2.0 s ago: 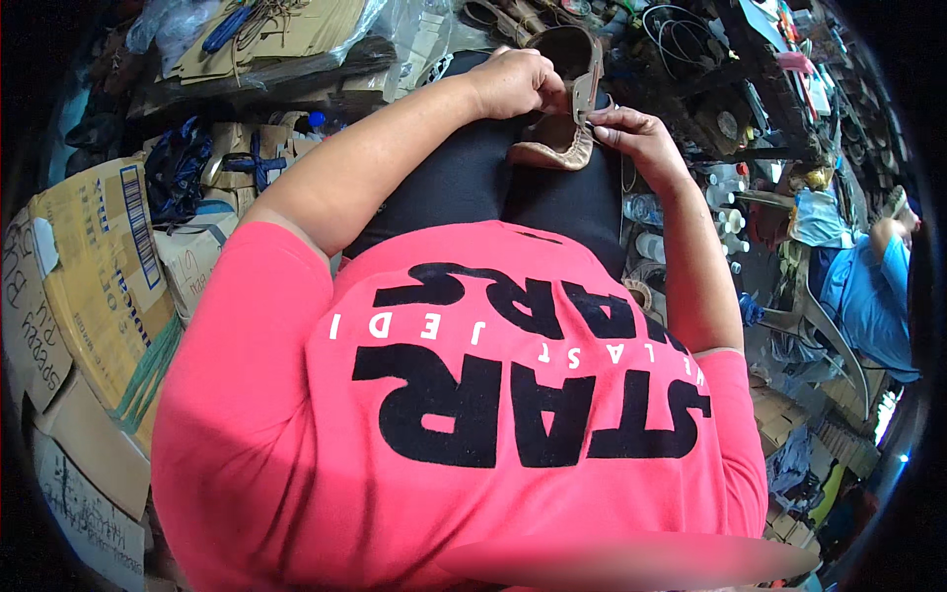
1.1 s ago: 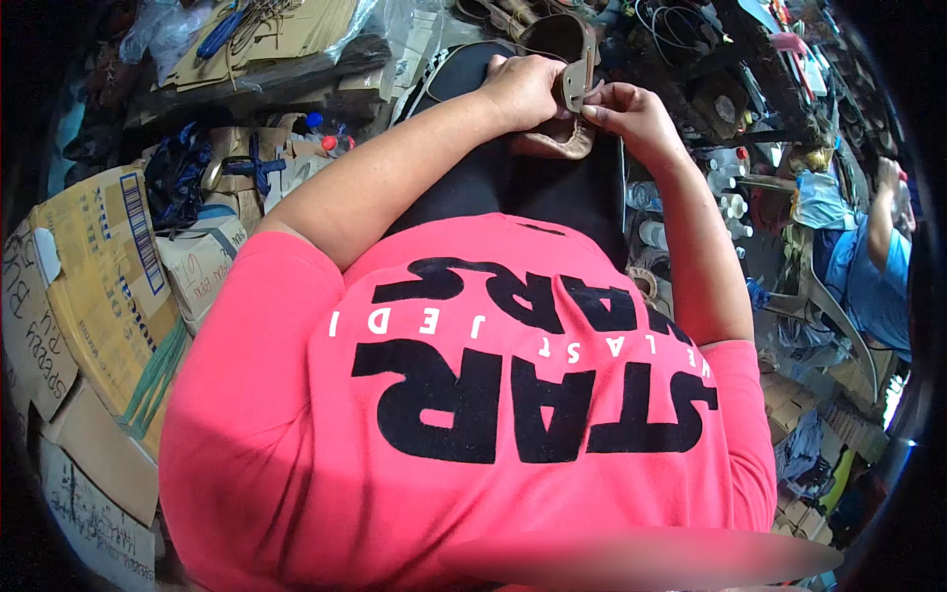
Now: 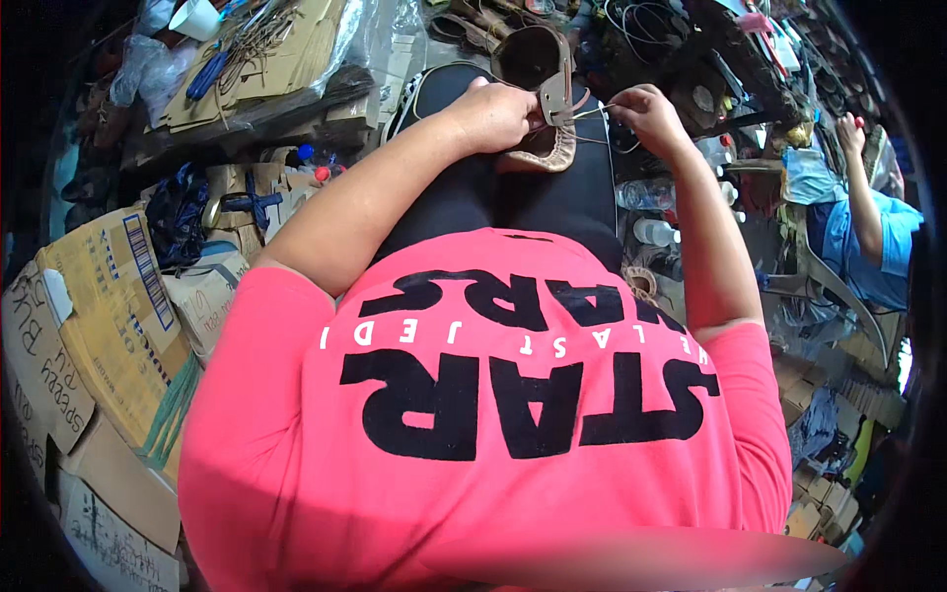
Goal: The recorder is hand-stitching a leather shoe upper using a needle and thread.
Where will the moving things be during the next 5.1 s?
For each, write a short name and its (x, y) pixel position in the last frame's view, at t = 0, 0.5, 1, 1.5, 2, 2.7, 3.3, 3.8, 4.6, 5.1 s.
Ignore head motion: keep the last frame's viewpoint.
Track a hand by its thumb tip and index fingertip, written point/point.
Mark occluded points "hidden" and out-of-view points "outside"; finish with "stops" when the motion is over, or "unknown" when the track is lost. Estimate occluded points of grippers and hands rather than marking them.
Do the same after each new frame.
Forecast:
tan stitching thread with needles: (590, 111) (566, 106) (512, 115) (570, 123) (557, 121) (502, 107) (541, 122) (574, 122) (569, 130) (561, 128)
left hand: (519, 122)/(529, 118) (522, 121)/(530, 116) (459, 95)/(463, 91) (521, 113)/(533, 107) (513, 119)/(530, 117) (373, 67)/(384, 66) (310, 166)/(303, 162) (535, 109)/(549, 76) (551, 118)/(562, 108) (541, 125)/(557, 119)
right hand: (612, 109)/(613, 101) (588, 122)/(577, 117) (612, 123)/(605, 119) (594, 130)/(586, 125) (589, 129)/(573, 126) (698, 100)/(683, 96) (717, 200)/(729, 202) (593, 124)/(586, 116) (581, 139)/(576, 127) (579, 138)/(568, 130)

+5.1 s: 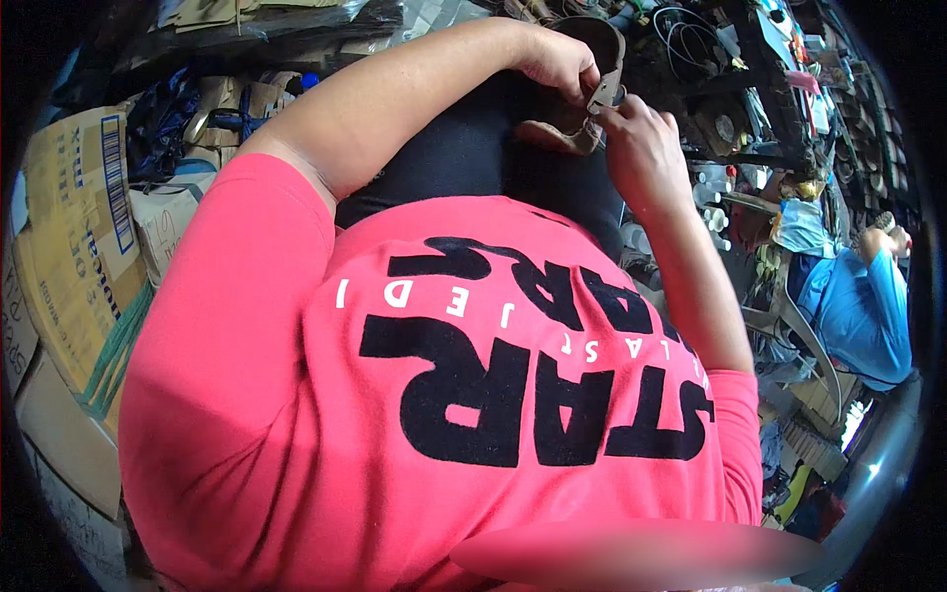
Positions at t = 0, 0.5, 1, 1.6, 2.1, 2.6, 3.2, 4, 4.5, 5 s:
tan stitching thread with needles: (595, 117) (609, 111) (618, 119) (598, 124) (600, 116) (626, 150) (604, 118) (602, 122) (608, 120) (605, 115)
left hand: (575, 108)/(590, 107) (584, 103)/(601, 101) (481, 111)/(488, 99) outside (583, 104)/(591, 85) (586, 100)/(591, 58) (566, 90)/(571, 74) (560, 93)/(573, 86) (569, 104)/(577, 96) (563, 98)/(566, 86)
right hand: (613, 131)/(604, 121) (617, 113)/(619, 104) (722, 158)/(704, 152) (636, 200)/(629, 211) (610, 120)/(612, 117) (647, 161)/(646, 160) (620, 136)/(614, 116) (617, 134)/(621, 88) (614, 133)/(620, 109) (613, 121)/(616, 118)

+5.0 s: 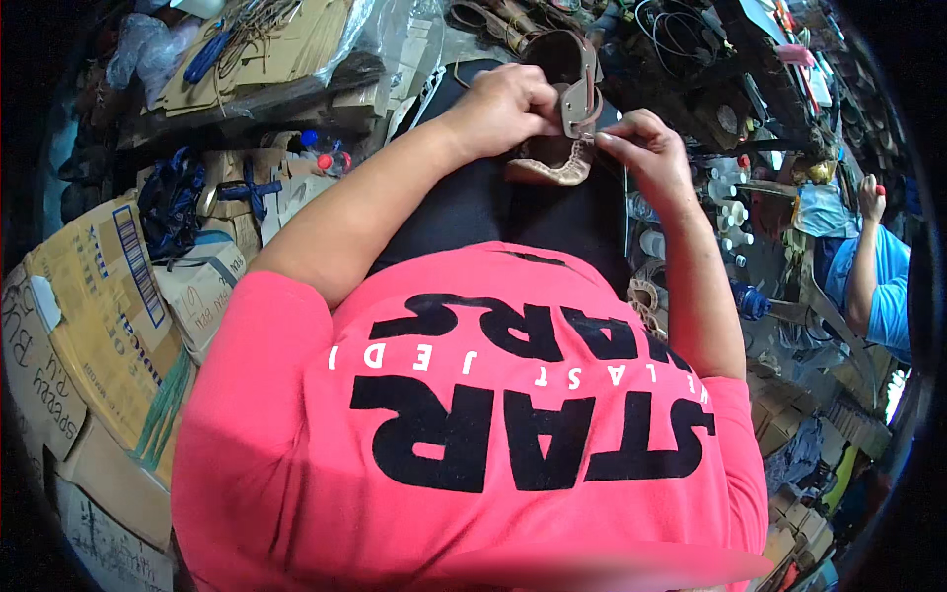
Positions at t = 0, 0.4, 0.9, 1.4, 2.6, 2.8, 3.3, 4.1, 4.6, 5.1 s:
brown leather shoe upper: (564, 107) (557, 105) (557, 128) (557, 128) (557, 128) (572, 120) (603, 74) (520, 19) (478, 65) (492, 131)
tan stitching thread with needles: (593, 135) (586, 131) (621, 155) (599, 141) (583, 138) (612, 139) (662, 71) (651, 96) (667, 138) (699, 134)
left hand: (547, 126)/(547, 113) (534, 125)/(542, 119) (591, 94)/(615, 108) (294, 137)/(291, 124) (545, 86)/(619, 87) (566, 82)/(593, 93) (588, 32)/outside outside (451, 13)/(453, 5) (479, 78)/(485, 74)
right hand: (603, 139)/(606, 135) (607, 135)/(598, 130) (696, 58)/(672, 55) (716, 190)/(719, 173) (596, 139)/(611, 147) (640, 131)/(626, 138) (653, 115)/(674, 90) (746, 240)/(724, 246) (783, 304)/(779, 299) (884, 275)/(880, 257)

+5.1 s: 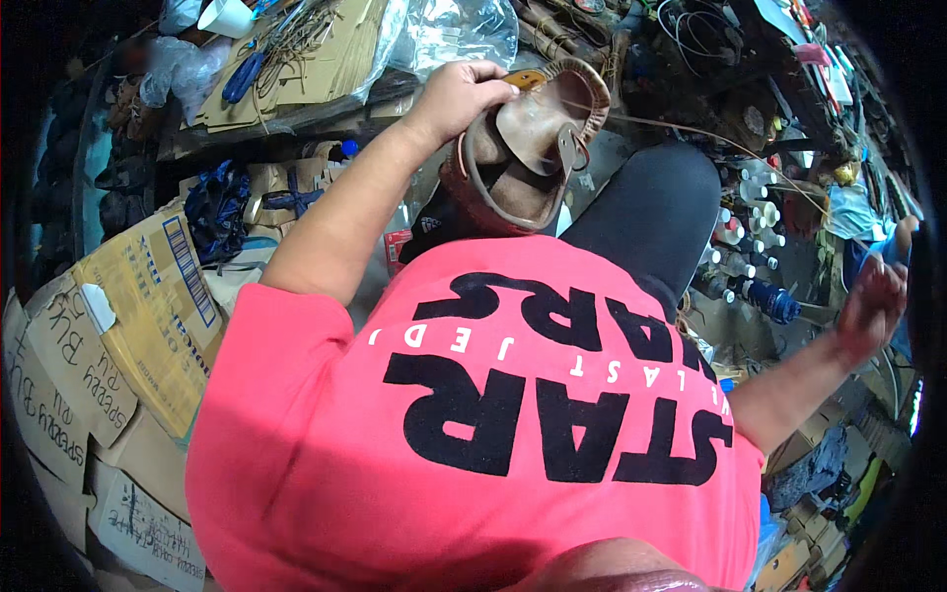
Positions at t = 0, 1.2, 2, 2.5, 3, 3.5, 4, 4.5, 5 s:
brown leather shoe upper: (525, 145) (525, 146) (520, 146) (523, 146) (526, 149) (531, 144) (535, 142) (558, 138) (586, 132)
tan stitching thread with needles: (725, 142) (539, 103) (540, 108) (543, 105) (543, 116) (548, 111) (546, 112) (562, 98) hidden
left hand: (510, 94)/(516, 89) (513, 91)/(514, 96) (513, 106)/(518, 95) (519, 100)/(523, 95) (526, 115)/(527, 89) (528, 104)/(535, 97) (533, 104)/(542, 99) (548, 104)/(542, 83) (572, 129)/(580, 102)
right hand: (904, 288)/(901, 269) (553, 119)/(551, 110) (553, 121)/(554, 111) (555, 120)/(557, 115) (562, 129)/(530, 95) (569, 130)/(552, 115) (575, 122)/(563, 107) (573, 110)/(576, 100) (595, 113)/(594, 100)

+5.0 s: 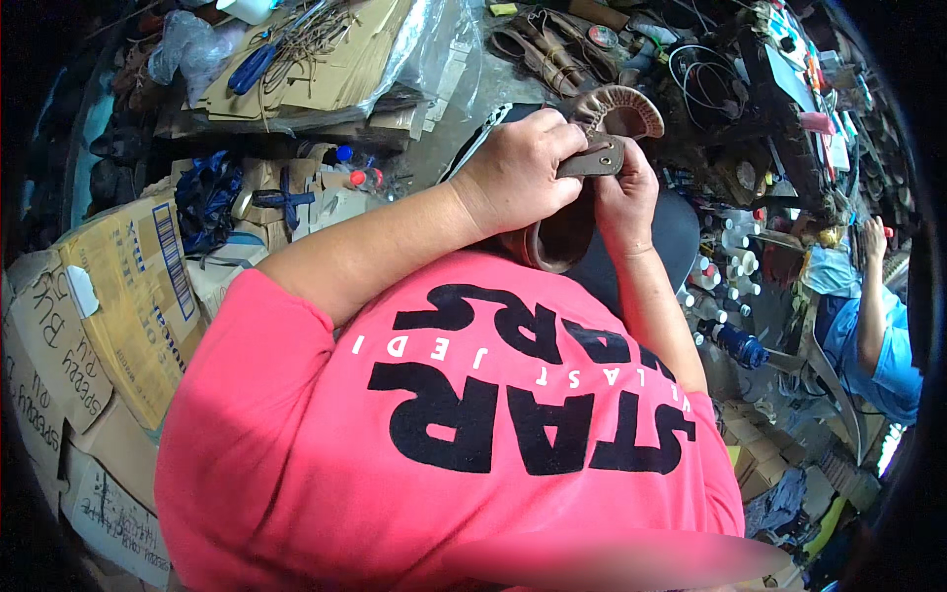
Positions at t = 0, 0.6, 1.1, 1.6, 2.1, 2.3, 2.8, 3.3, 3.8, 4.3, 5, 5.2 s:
brown leather shoe upper: (580, 175) (598, 166) (523, 127) (506, 119) (468, 110) (431, 108) (467, 110) (478, 110) (502, 115) (483, 101) (500, 114) (508, 111)
tan stitching thread with needles: hidden hidden (589, 154) (546, 141) (513, 134) (513, 136) (584, 128) (605, 213) (549, 139) (557, 146) (602, 205) (598, 191)
left hand: (568, 174)/(580, 148) (566, 153)/(582, 133) (537, 112)/(564, 120) (534, 119)/(535, 92) (496, 113)/(494, 95) (450, 105)/(445, 93) (500, 132)/(500, 120) (506, 120)/(501, 103) (532, 105)/(532, 95) (523, 78)/(502, 78) (512, 127)/(529, 95) (514, 123)/(520, 84)
right hand: (592, 156)/(592, 144) (611, 145)/(612, 138) (636, 170)/(631, 155) (562, 146)/(562, 140) (542, 144)/(532, 142) (576, 154)/(565, 153) (719, 118)/(697, 115) (721, 296)/(708, 296) (560, 146)/(563, 125) (616, 118)/(599, 145) (645, 258)/(656, 229) (655, 246)/(661, 241)

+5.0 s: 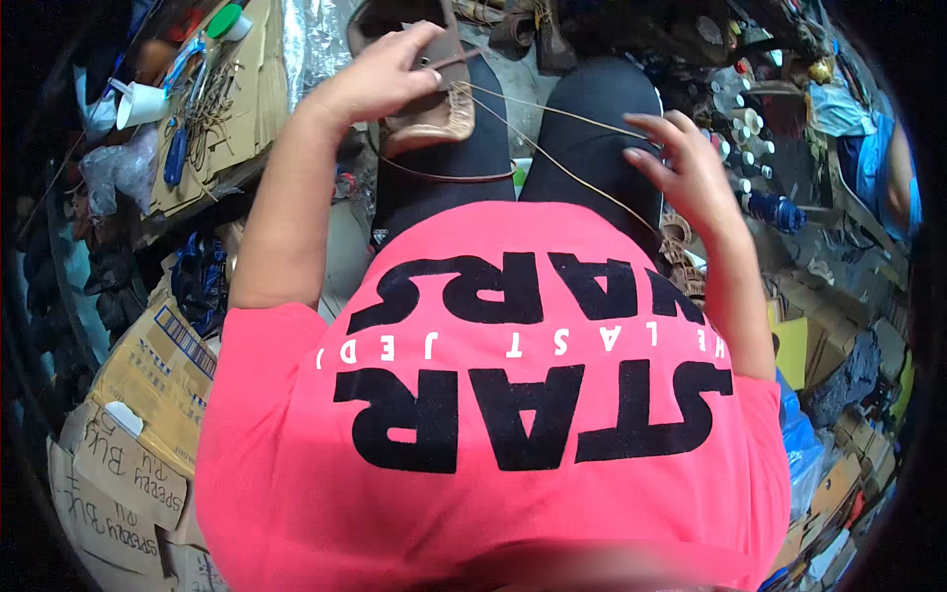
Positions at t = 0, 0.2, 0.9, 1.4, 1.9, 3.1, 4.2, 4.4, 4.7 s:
brown leather shoe upper: (419, 71) (423, 65) (424, 66) (418, 68) (423, 64) (427, 69) (450, 65) (445, 68) (432, 69)
tan stitching thread with needles: (565, 115) (559, 103) (622, 78) (599, 88) (611, 109) (493, 81) (520, 83) (513, 82) (498, 74)
left hand: (436, 78)/(440, 39) (435, 74)/(422, 34) (438, 73)/(411, 75) (435, 76)/(418, 77) (438, 71)/(417, 75) (455, 65)/(457, 61) (463, 66)/(478, 52) (460, 66)/(474, 50) (457, 59)/(465, 50)
right hand: (634, 156)/(634, 120) (642, 138)/(648, 130) (825, 122)/(817, 113) (798, 45)/(787, 21) (716, 56)/(706, 37) (501, 77)/(491, 73) (515, 69)/(497, 66) (508, 70)/(492, 64) (505, 71)/(500, 65)

